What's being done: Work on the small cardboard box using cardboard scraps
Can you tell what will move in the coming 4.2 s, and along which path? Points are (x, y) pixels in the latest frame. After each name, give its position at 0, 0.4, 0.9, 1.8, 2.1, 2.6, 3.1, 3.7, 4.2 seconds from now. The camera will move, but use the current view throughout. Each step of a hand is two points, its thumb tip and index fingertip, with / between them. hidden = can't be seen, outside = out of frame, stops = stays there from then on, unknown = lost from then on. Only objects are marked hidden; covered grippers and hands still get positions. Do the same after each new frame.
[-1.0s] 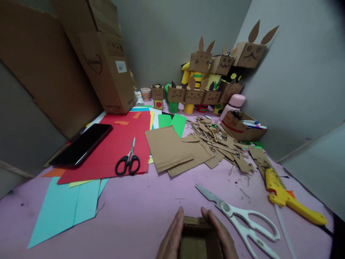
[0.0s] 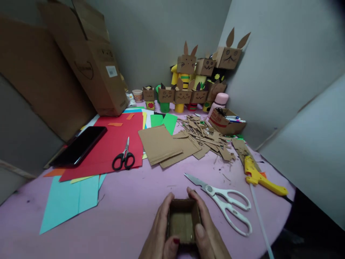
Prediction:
small cardboard box with flat base: (183, 222) (185, 225) (177, 235) (180, 239) (179, 237) (181, 225) (178, 232) (180, 244) (192, 233)
left hand: (171, 234)/(170, 198) (172, 231)/(167, 194) (132, 210)/(143, 189) (138, 216)/(147, 189) (140, 215)/(148, 189) (138, 217)/(148, 189) (139, 215)/(148, 189) (134, 216)/(143, 190) (193, 216)/(177, 180)
right hand: (196, 225)/(191, 193) (202, 217)/(197, 172) (158, 211)/(161, 182) (148, 208)/(153, 174) (149, 211)/(152, 180) (158, 191)/(158, 164) (148, 221)/(147, 189) (145, 236)/(144, 189) (211, 172)/(183, 148)

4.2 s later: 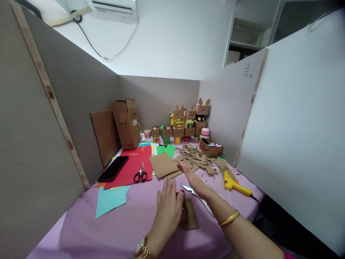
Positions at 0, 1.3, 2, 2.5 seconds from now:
small cardboard box with flat base: (185, 212) (187, 209) (190, 218) (190, 217)
left hand: (181, 191)/(175, 180) (191, 198)/(184, 184) (198, 202)/(187, 186) (200, 203)/(188, 185)
right hand: (184, 164)/(177, 161) (238, 186)/(237, 184) (205, 212)/(200, 208) (211, 215)/(205, 210)

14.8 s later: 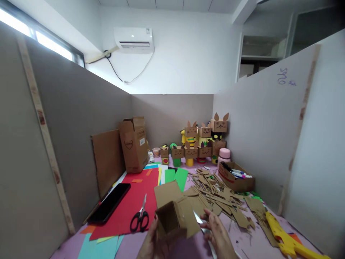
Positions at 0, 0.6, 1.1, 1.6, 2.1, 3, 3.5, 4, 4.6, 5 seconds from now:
small cardboard box with flat base: (174, 221) (183, 217) (190, 221) (196, 211) (188, 223) (185, 227) (187, 220) (187, 222) (188, 230) (188, 230)
left hand: (163, 213)/(174, 210) (173, 211)/(179, 208) (167, 212)/(182, 207) (166, 208)/(179, 207) (168, 238)/(174, 206) unknown
right hand: (212, 212)/(205, 208) (204, 209)/(198, 204) (205, 214)/(201, 201) (211, 204)/(197, 205) (208, 214)/(204, 200) (208, 204)/(200, 197) (200, 232)/(203, 196) (197, 232)/(205, 198) (196, 219)/(204, 207) (196, 219)/(204, 207)

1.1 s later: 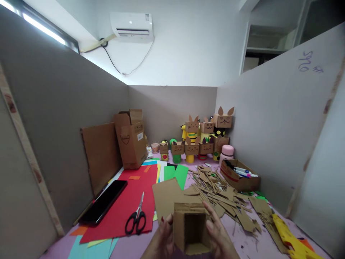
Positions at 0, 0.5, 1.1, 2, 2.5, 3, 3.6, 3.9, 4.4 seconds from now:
small cardboard box with flat base: (191, 228) (198, 215) (189, 229) (185, 231) (188, 227) (189, 230) (189, 238) (188, 238) (188, 235)
left hand: (166, 217)/(182, 211) (164, 212)/(179, 210) (166, 252)/(173, 210) unknown
right hand: (208, 220)/(203, 203) (216, 208)/(199, 209) (212, 220)/(206, 201) (211, 207)/(201, 198) (204, 243)/(206, 198) (201, 245)/(208, 200) (198, 226)/(206, 209) (199, 227)/(206, 209) (201, 229)/(206, 206)

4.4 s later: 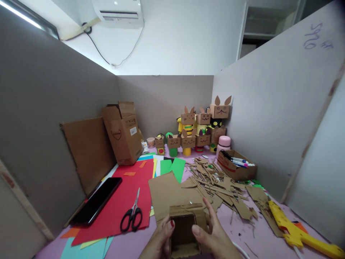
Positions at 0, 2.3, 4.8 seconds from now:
small cardboard box with flat base: (185, 231) (182, 224) (182, 226)
left hand: (176, 220)/(187, 203) (164, 248)/(176, 205) (167, 232)/(175, 204)
right hand: (198, 225)/(204, 199) (196, 245)/(202, 193) (200, 244)/(202, 195)

